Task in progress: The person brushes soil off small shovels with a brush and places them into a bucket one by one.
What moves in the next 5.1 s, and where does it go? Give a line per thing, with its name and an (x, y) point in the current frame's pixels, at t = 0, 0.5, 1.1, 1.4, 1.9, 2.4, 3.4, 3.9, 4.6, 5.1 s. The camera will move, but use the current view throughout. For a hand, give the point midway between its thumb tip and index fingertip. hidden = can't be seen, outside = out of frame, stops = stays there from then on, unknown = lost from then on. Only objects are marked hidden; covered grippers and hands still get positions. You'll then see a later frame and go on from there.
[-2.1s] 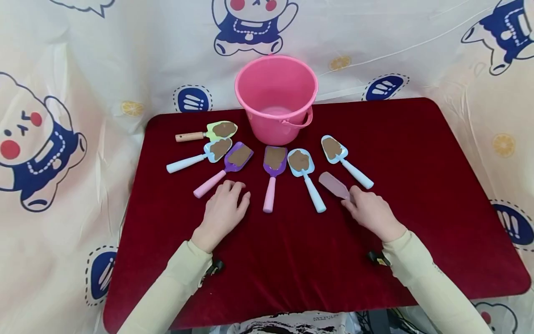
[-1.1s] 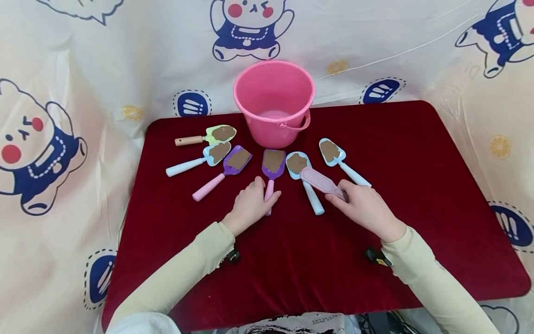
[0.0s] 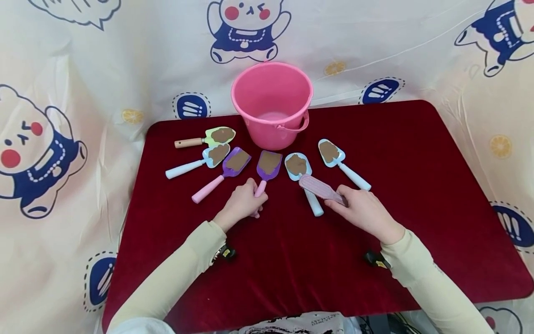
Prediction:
pink cleaning brush: (323, 190) (316, 193) (302, 181) (293, 181) (286, 184) (286, 183) (290, 182) (289, 178) stops
purple shovel with pink handle: (264, 181) (258, 184) (262, 191) stops
brown clump of soil: (270, 162) (267, 163) (272, 173) (272, 173) (275, 168) stops
right hand: (328, 205) (322, 208) (308, 193) (298, 193) (292, 196) (291, 193) (295, 192) stops

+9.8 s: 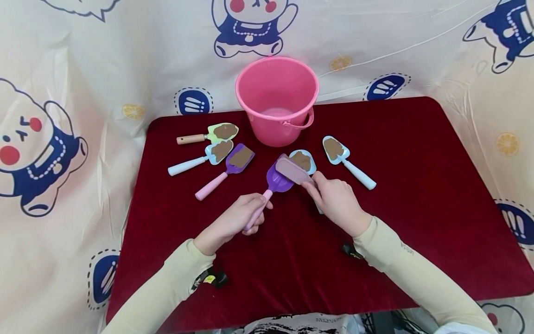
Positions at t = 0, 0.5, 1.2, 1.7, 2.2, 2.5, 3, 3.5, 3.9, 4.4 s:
pink cleaning brush: (299, 175) (293, 186) (300, 172) (303, 174) (303, 174) (307, 174) (308, 176) (308, 174) (311, 170) (316, 165)
purple shovel with pink handle: (270, 190) (271, 191) (265, 193) (262, 194) (258, 193) (253, 193) (249, 188) (245, 186) (251, 184) (255, 185)
left hand: (261, 204) (261, 205) (256, 207) (253, 208) (248, 207) (243, 206) (239, 203) (236, 199) (241, 196) (245, 198)
right hand: (303, 188) (298, 197) (305, 183) (306, 185) (307, 186) (310, 187) (311, 188) (311, 184) (315, 183) (319, 180)

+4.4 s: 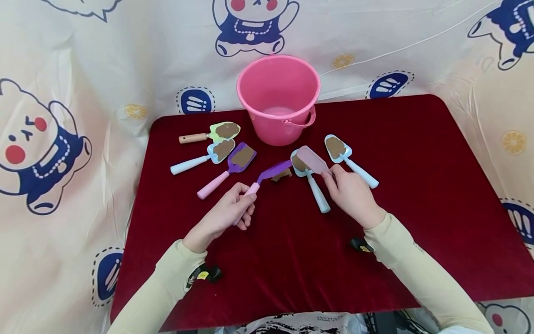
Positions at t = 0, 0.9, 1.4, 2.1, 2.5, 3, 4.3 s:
pink cleaning brush: (317, 164) (296, 180) (295, 180) (296, 181) (305, 172) (294, 181) (307, 169)
purple shovel with pink handle: (256, 184) (266, 190) (270, 193) (271, 194) (272, 194) (271, 189) (269, 185)
left hand: (247, 197) (256, 204) (259, 208) (260, 204) (262, 204) (261, 201) (260, 198)
right hand: (320, 179) (301, 192) (301, 191) (303, 190) (308, 184) (301, 193) (311, 183)

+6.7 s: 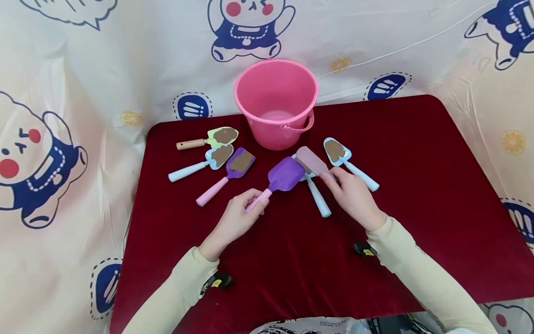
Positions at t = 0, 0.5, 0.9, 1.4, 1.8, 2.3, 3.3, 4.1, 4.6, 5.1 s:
pink cleaning brush: (318, 166) (310, 175) (317, 166) (317, 165) (319, 168) (328, 180) (340, 188) stops
purple shovel with pink handle: (269, 190) (266, 188) (268, 188) (269, 191) (265, 189) (258, 185) (258, 89) (265, 107) stops
left hand: (260, 203) (258, 200) (259, 200) (259, 203) (262, 207) (255, 202) (239, 100) (260, 98) (255, 106) (255, 99)
right hand: (316, 181) (312, 190) (318, 180) (318, 179) (318, 180) (327, 194) (338, 203) stops

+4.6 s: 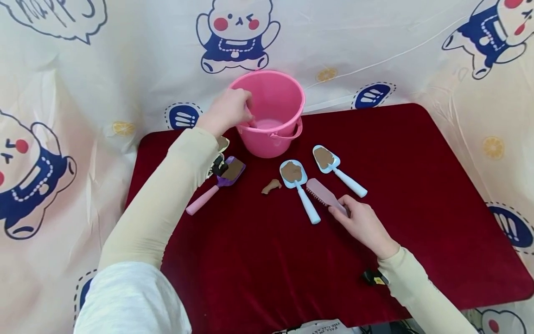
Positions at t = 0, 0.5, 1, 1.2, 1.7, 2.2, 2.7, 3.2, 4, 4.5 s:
pink cleaning brush: (327, 198) (326, 197) (326, 198) (325, 198) (325, 196) (320, 192) (315, 193) (310, 194) stops
left hand: (243, 114) (243, 108) (242, 113) (235, 111) (233, 140) (248, 178) (249, 200) (212, 198) (200, 198) (204, 197)
right hand: (326, 211) (325, 211) (324, 211) (325, 211) (323, 209) (318, 206) (314, 207) (310, 207) stops

